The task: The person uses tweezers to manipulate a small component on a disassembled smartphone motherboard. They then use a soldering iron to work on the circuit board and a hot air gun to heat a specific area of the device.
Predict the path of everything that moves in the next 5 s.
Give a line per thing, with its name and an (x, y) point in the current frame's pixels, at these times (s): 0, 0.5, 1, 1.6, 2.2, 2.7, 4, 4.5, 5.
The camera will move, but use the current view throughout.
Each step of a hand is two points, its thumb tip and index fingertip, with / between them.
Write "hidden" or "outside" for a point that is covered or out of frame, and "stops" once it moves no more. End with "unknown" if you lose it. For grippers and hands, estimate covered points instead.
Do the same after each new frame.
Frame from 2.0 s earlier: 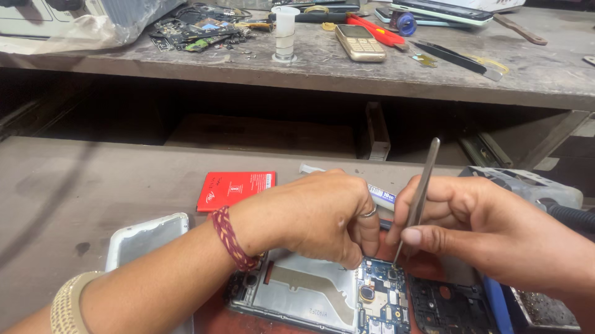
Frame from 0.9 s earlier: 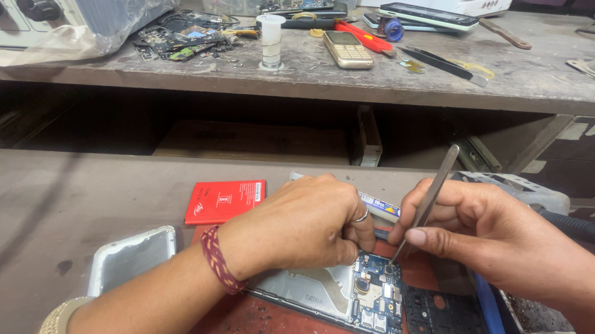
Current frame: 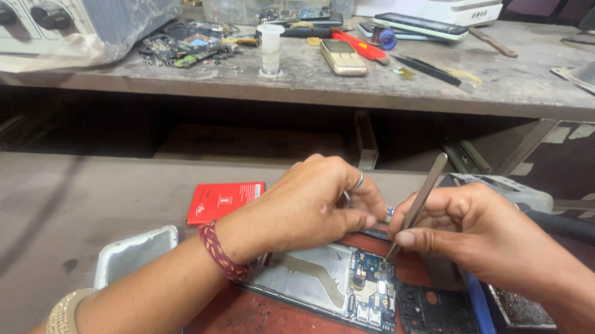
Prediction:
silver metal tweezers: (416, 208) (411, 207) (407, 214) (405, 210) (408, 219) (414, 203) (420, 210) (407, 202) (407, 202)
black tweezers with silver end: (376, 235) (376, 235) (376, 235) (376, 235) (376, 235) (376, 235) (376, 235) (387, 243) (369, 222)
left hand: (367, 221)/(378, 213) (412, 202)/(430, 190) (418, 209)/(431, 199) (410, 211)/(426, 192) (419, 230)/(411, 211) (408, 204)/(410, 184) (348, 232)/(358, 226) (355, 242)/(366, 236) (363, 231)/(372, 203)
right hand: (396, 239)/(384, 227) (397, 241)/(384, 239) (397, 244)/(389, 245) (399, 245)/(386, 239) (401, 252)/(408, 257) (393, 236)/(393, 230) (439, 228)/(436, 209) (422, 238)/(422, 230) (422, 239)/(424, 237)

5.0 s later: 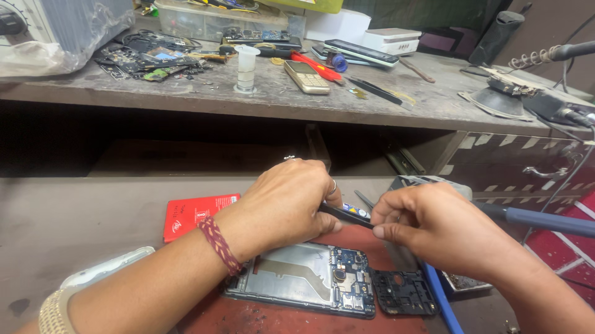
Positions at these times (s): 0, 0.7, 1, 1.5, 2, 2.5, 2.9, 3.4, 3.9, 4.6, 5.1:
black tweezers with silver end: (350, 217) (387, 187) (386, 179) (382, 188) (405, 197) (398, 197) (395, 201) (393, 201) (395, 202) (388, 206) (388, 206)
left hand: (333, 230)/(339, 205) (342, 228)/(339, 207) (335, 241)/(338, 237) (338, 246)/(343, 243) stops
right hand: (380, 232)/(381, 230) (386, 219)/(379, 216) (374, 208)/(373, 204) (370, 217)/(369, 214) (383, 217)/(380, 219) (378, 221)/(379, 229) (376, 226)/(377, 233) (373, 229)/(374, 232) (376, 229)/(377, 235) (369, 236)/(367, 234) (371, 235)/(364, 229)

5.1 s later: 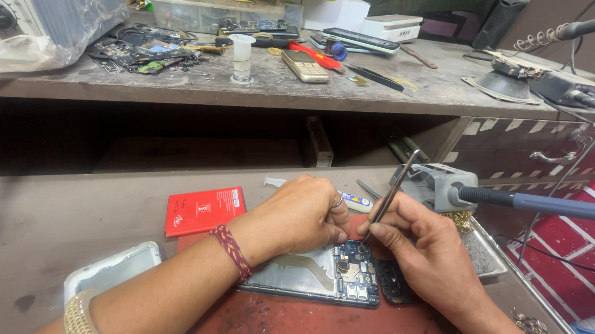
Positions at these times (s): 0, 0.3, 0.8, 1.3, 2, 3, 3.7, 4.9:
left hand: (339, 240)/(343, 235) (340, 239)/(345, 234) (388, 200)/(413, 187) (384, 201)/(388, 202) (389, 202)/(400, 193) (386, 201)/(397, 197) (382, 207)/(377, 194) (394, 205)/(397, 197)
right hand: (374, 226)/(367, 220) (375, 227)/(365, 222) (372, 230)/(361, 227) (373, 240)/(358, 231) (373, 231)/(363, 231) (368, 231)/(361, 227) stops

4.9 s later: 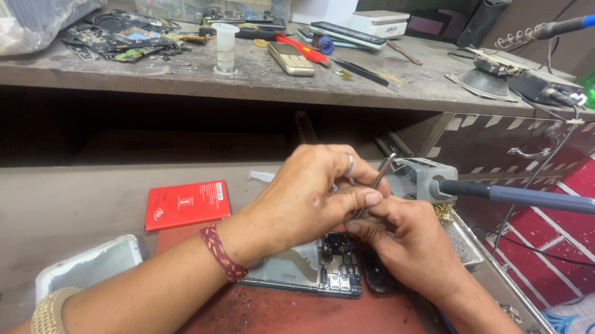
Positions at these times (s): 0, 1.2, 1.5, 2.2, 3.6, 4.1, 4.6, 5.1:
black tweezers with silver end: (371, 190) (373, 189) (377, 195) (371, 186) (362, 153) (357, 185) (355, 185) (358, 190)
left hand: (377, 196)/(381, 188) (374, 205)/(370, 192) (386, 215)/(373, 198) (367, 196)/(362, 180) (364, 157)/(358, 107) (354, 140)/(352, 120) (351, 155)/(353, 141) (321, 179)/(320, 167)
right hand: (349, 223)/(343, 217) (353, 226)/(346, 216) (350, 226)/(350, 217) (356, 222)/(343, 210) (366, 193)/(362, 172) (375, 199)/(375, 193) (360, 204)/(371, 187) (321, 206)/(332, 200)

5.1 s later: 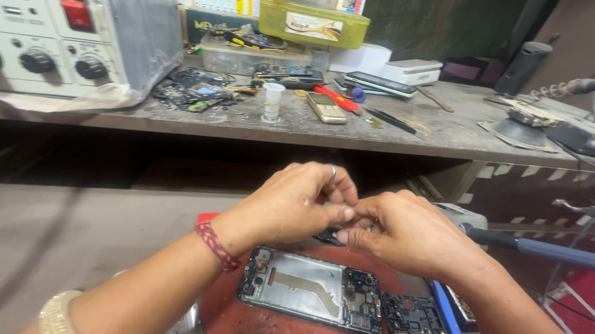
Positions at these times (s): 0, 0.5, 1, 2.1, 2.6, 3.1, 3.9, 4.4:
black tweezers with silver end: (384, 228) (387, 234) (390, 239) stops
green and black precision screwdriver: hidden (65, 333) outside (399, 201) (391, 221) (374, 227) (375, 230) (381, 237)
left hand: (350, 217)/(349, 206) (215, 300)/(237, 269) outside/(88, 316) (344, 250)/(344, 238) (346, 279)/(353, 268) stops
right hand: (349, 241)/(359, 235) (261, 275)/(260, 253) (219, 297)/(220, 282) (402, 212)/(393, 205) (387, 226)/(387, 224) (372, 233)/(369, 230) (371, 241)/(366, 241) (377, 254)/(366, 250)

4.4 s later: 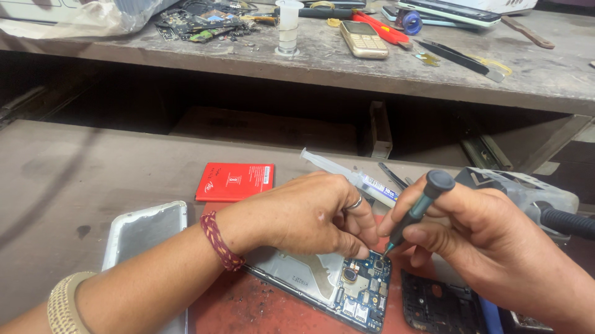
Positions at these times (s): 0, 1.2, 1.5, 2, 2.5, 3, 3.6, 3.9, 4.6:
green and black precision screwdriver: (415, 213) (420, 226) (426, 229) (428, 225) (425, 221) (421, 214) (425, 218) (422, 219) (413, 214)
left hand: (359, 257)/(369, 245) (433, 224)/(435, 196) (442, 231)/(419, 202) (455, 247)/(430, 203) (443, 242)/(440, 213) (448, 240)/(411, 191) (444, 231)/(438, 208) (443, 244)/(409, 206) (461, 225)/(485, 192)
right hand: (407, 233)/(394, 227) (415, 228)/(407, 237) (424, 234)/(413, 247) (418, 233)/(412, 238) (421, 240)/(416, 249) (400, 247)/(426, 247) (414, 246)/(419, 252) (412, 262)/(417, 259) (405, 241)/(403, 236)

